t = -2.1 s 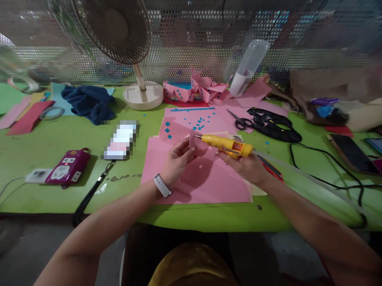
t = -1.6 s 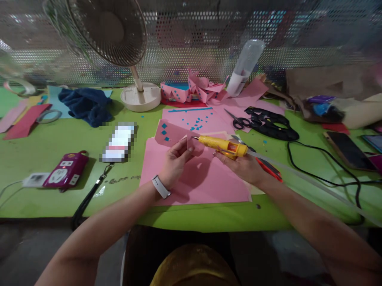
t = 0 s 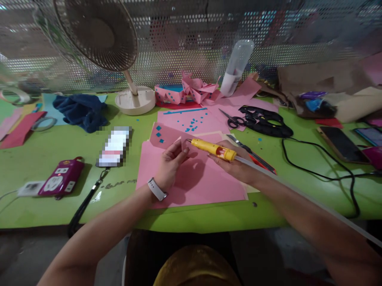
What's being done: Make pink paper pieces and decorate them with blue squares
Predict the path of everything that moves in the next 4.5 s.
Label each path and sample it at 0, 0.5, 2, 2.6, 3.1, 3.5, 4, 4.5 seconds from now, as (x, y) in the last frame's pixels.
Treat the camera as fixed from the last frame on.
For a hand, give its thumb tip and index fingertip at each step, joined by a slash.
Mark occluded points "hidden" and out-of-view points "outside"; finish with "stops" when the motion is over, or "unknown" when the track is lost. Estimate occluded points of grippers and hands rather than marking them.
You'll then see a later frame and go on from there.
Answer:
yellow hot glue gun: (214, 149) (258, 114) (262, 128) stops
small blue paper square: hidden (215, 145) (215, 145) (215, 145) (215, 145) (216, 145) (224, 128) (191, 143)
right hand: (211, 157)/(214, 152) (247, 127)/(251, 111) (215, 145)/(215, 144) (217, 144)/(217, 144) (220, 142)/(221, 142) (218, 145)/(218, 143) (224, 130)/(228, 129) (195, 143)/(197, 144)

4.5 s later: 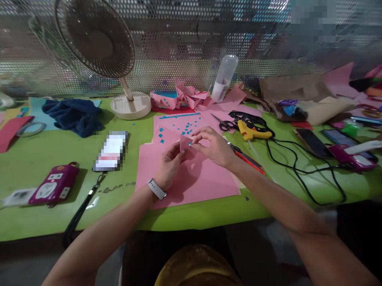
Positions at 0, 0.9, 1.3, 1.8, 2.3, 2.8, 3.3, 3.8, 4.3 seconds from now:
folded pink paper piece with blue squares: (181, 142) (179, 141) (179, 140) (180, 141) (181, 141) (175, 146) (177, 140) (176, 138) (183, 134)
small blue paper square: (190, 144) (188, 141) (188, 141) (189, 141) (188, 142) hidden hidden hidden (191, 131)
left hand: (189, 150)/(188, 142) (191, 150)/(191, 142) (190, 151)/(191, 142) (190, 151)/(189, 141) (190, 151)/(188, 143) (184, 145)/(183, 148) (181, 143)/(182, 149) (184, 144)/(183, 148) (188, 145)/(186, 150)
right hand: (192, 145)/(194, 145) (189, 143)/(192, 145) (190, 143)/(192, 145) (190, 142)/(195, 139) (194, 140)/(195, 141) (187, 150)/(188, 151) (189, 146)/(190, 146) (188, 147)/(188, 148) (194, 137)/(192, 138)

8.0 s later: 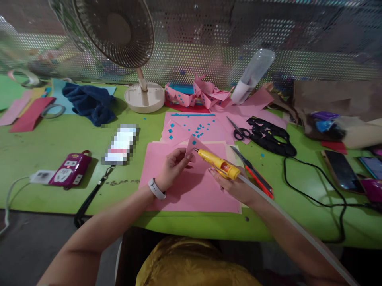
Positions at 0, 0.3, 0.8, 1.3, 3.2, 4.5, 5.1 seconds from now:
yellow hot glue gun: (218, 164) (218, 164) (219, 164) (217, 166) hidden (217, 166) (236, 172)

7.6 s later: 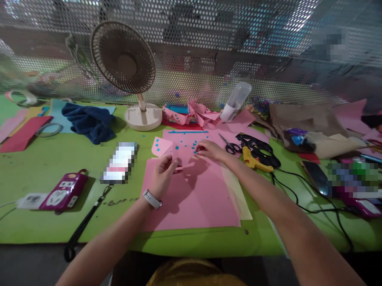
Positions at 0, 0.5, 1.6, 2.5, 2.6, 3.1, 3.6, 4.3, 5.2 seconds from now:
folded pink paper piece with blue squares: (173, 151) (174, 151) (179, 157) (174, 159) stops
small blue paper square: (177, 148) (179, 148) (184, 155) (180, 157) (180, 157) (180, 157) (180, 158) (180, 159) (183, 160)
small blue paper square: (195, 153) (201, 149) (188, 160) (184, 160) (184, 160) (183, 161) (183, 162) stops
left hand: (180, 159)/(180, 160) (182, 160)/(181, 162) (187, 167)/(185, 163) (186, 166)/(186, 159) (186, 166)/(186, 160) (183, 166)/(185, 163) (183, 165)/(183, 169) (183, 165)/(181, 170) (185, 167)/(186, 169)
right hand: (198, 153)/(197, 153) (201, 148)/(202, 149) (189, 161)/(191, 162) (185, 161)/(186, 162) (185, 161)/(186, 162) (185, 161)/(186, 163) (184, 163)/(186, 164) (184, 164)/(185, 164) (188, 159)/(189, 161)

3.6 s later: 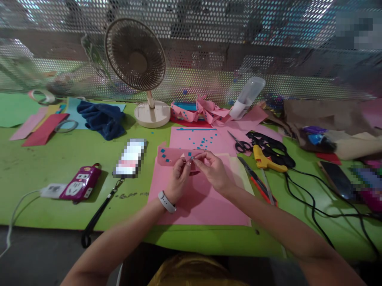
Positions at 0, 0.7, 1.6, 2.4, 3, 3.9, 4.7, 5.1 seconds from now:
folded pink paper piece with blue squares: (181, 156) (181, 157) (184, 157) (184, 157) (184, 157) (188, 160) (194, 156) (193, 154)
small blue paper square: (190, 154) (190, 155) (192, 156) (193, 156) (193, 157) (195, 161) (199, 154) (198, 151)
small blue paper square: (193, 158) (192, 159) (195, 160) (195, 160) (194, 161) (195, 167) (199, 159) (198, 156)
left hand: (193, 162)/(192, 166) (193, 162)/(190, 166) (195, 163)/(195, 165) (196, 164)/(196, 165) (196, 164)/(195, 166) (202, 167)/(197, 169) stops
right hand: (194, 159)/(195, 161) (193, 160)/(195, 161) (198, 156)/(198, 158) (197, 158)/(199, 160) (199, 159)/(200, 160) (203, 161)/(204, 162) (245, 158)/(239, 149) (268, 169)/(265, 157)

